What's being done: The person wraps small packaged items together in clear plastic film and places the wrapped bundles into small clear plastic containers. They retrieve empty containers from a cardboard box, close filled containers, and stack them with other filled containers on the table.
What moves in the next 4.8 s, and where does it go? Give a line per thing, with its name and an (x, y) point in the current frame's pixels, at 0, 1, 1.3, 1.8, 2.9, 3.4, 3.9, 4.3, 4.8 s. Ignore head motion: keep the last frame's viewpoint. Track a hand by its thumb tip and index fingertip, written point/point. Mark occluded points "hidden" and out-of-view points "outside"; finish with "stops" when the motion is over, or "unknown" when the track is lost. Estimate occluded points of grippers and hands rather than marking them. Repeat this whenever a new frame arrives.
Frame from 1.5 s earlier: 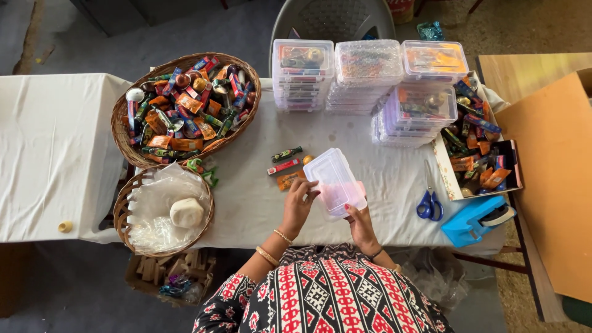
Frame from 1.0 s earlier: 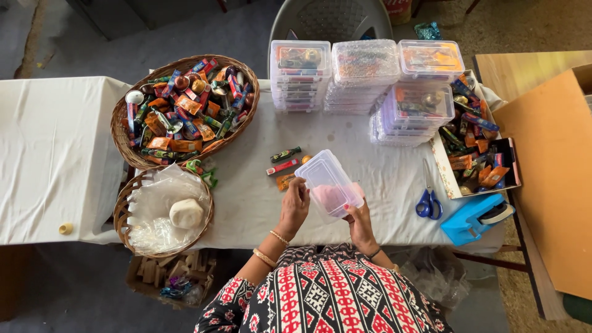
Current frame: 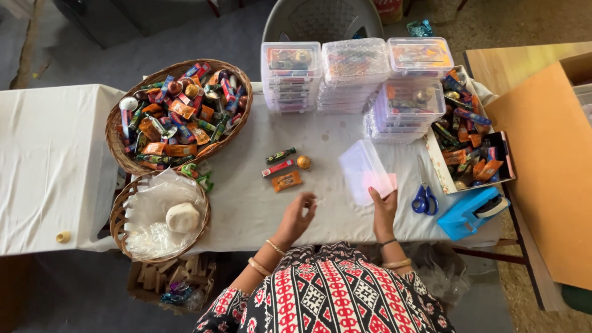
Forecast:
pink cloth: (379, 184) (389, 194) stops
left hand: (317, 208)/(315, 199) (330, 215)/(328, 204) (329, 221)/(328, 212) (291, 224)/(291, 219) (243, 241)/(243, 236) (171, 233)/(169, 229) (153, 231)/(139, 227) (148, 229)/(144, 229) (146, 228)/(143, 231)
right hand: (372, 189)/(384, 178) (339, 217)/(336, 210) (365, 226)/(364, 222) (453, 267)/(450, 261) (449, 271)/(447, 263) unknown

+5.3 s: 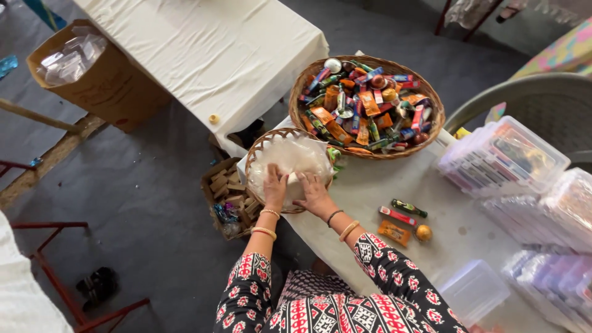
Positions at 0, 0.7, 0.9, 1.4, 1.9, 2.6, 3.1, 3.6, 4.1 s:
clear plastic bag: hidden hidden hidden (264, 190) (350, 243) (328, 226) (328, 226) (328, 226) hidden
round white stone weight: (296, 183) (302, 178) (303, 175) (298, 182) (300, 182) (300, 182) (295, 181) (301, 163) (298, 174)
left hand: (288, 175)/(279, 168) (276, 172)/(272, 172) (264, 170)/(260, 169) (274, 181)/(273, 178) (336, 229)/(334, 227) (248, 180)/(242, 161) (268, 184)/(269, 166) (287, 189)/(285, 174) (288, 189)/(287, 181)
right hand: (293, 203)/(296, 172) (292, 194)/(306, 163) (294, 191)/(309, 160) (305, 189)/(309, 172) (359, 237)/(374, 205) (320, 193)/(323, 181) (297, 196)/(303, 172) (290, 180)/(304, 146) (315, 174)/(326, 157)

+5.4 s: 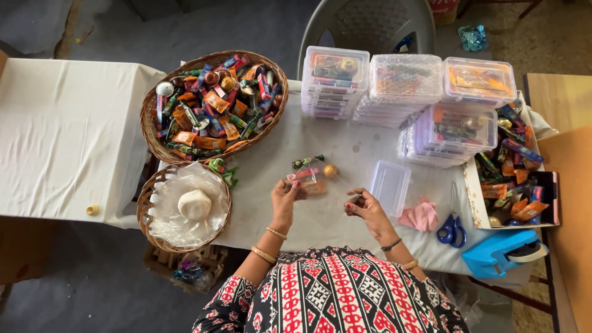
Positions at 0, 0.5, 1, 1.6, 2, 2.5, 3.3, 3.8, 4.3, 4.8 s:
clear plastic bag: (309, 183) (321, 189) (318, 183) (314, 189) (303, 200) (300, 200) (288, 191) (280, 186) stops
small red and blue carton: (303, 174) (303, 174) (303, 174) (303, 174) (303, 174) (303, 174) (303, 174) (307, 178) (323, 191) (322, 196)
left hand: (298, 182)/(297, 184) (303, 186)/(303, 189) (296, 186)/(301, 188) (295, 189)/(299, 194) (291, 191)/(306, 196) (317, 242)/(320, 200) (289, 225)/(277, 191) (283, 220)/(267, 186) (288, 215)/(276, 180) (285, 217)/(275, 182)
right hand: (349, 204)/(348, 194) (353, 184)/(349, 188) (348, 189)/(355, 186) (337, 196)/(337, 187) (333, 208)/(321, 204) (341, 197)/(316, 197) (322, 170)/(321, 168) (320, 176)/(317, 170) (334, 195)/(329, 183) (334, 198)/(330, 191)

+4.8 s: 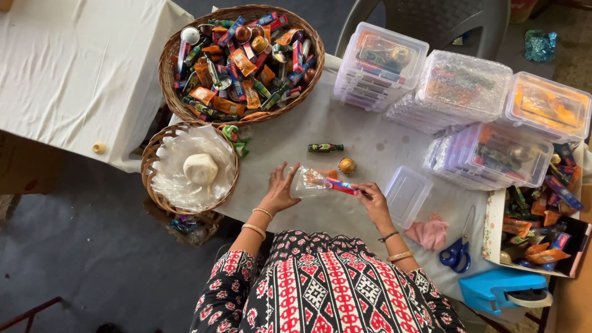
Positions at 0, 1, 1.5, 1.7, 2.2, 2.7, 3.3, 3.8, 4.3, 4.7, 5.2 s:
small red and blue carton: (341, 187) (309, 192) stops
dark green wrapped candy: (326, 147) (326, 147) (326, 147) (326, 147) (325, 147) (364, 158) (337, 184) (311, 182) stops
orange packet: (322, 177) (322, 177) (322, 177) (322, 177) (322, 177) (322, 177) (322, 177) (322, 177) (321, 174) (324, 175) (342, 164)
left hand: (300, 201)/(298, 163) (292, 178)/(294, 166) (294, 174)/(296, 163) (294, 174)/(297, 163) (294, 176)/(298, 165) (294, 174)/(298, 165) (293, 173)/(298, 164) stops
right hand: (355, 194)/(352, 186) (318, 203)/(320, 189) (321, 195)/(316, 185) (322, 195)/(323, 189) (339, 149)/(340, 140) (373, 167)/(377, 160) (347, 191)/(349, 183) (331, 188)/(329, 181) (340, 178)/(336, 161) (343, 174)/(343, 171) (350, 173)/(353, 170)

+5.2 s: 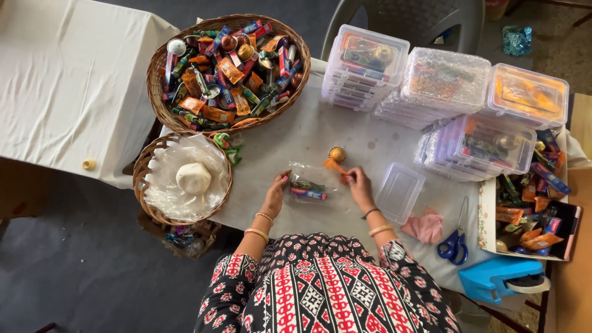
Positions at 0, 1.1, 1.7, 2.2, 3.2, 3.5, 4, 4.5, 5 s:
orange packet: (337, 168) (316, 173) (304, 171) stops
gold foil ball: (337, 154) (337, 154) (337, 154) (337, 154) (336, 179) (330, 173) (326, 180) (322, 176) (319, 176)
right hand: (345, 176)/(347, 173) (345, 175)/(340, 173) (341, 174)/(329, 178) (347, 167)/(336, 172) (326, 186)/(339, 176) (327, 181)/(337, 173) (332, 184)/(334, 180) (326, 182)/(329, 173) (320, 179)/(328, 169)

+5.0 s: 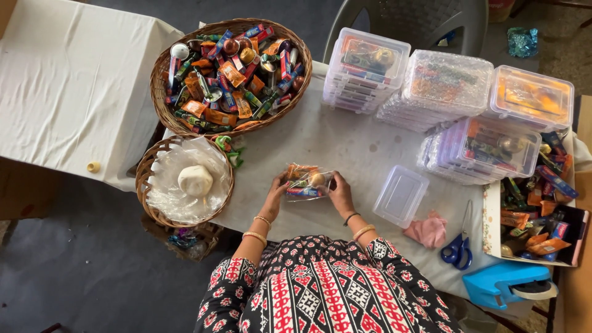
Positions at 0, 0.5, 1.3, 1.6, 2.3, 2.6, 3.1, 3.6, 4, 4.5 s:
pink cloth: (426, 230) (426, 230) (426, 230) (426, 230) (426, 230) (436, 227) (428, 217) (429, 175) (407, 195) (423, 197)
left hand: (288, 183)/(287, 171) (289, 184)/(288, 172) (293, 187)/(290, 172) (297, 195)/(292, 174) (284, 212)/(282, 194) (334, 214)/(338, 196) (371, 207)/(367, 177) (368, 206)/(364, 183) (368, 207)/(364, 184) (371, 222)/(378, 187)
right hand: (319, 183)/(327, 172) (319, 182)/(330, 169) (333, 173)/(326, 174) (332, 180)/(335, 176) (403, 214)/(419, 211) (392, 214)/(404, 208) (425, 218)/(429, 207) (398, 187)/(411, 170) (384, 215)/(394, 193) (411, 192)/(412, 187)

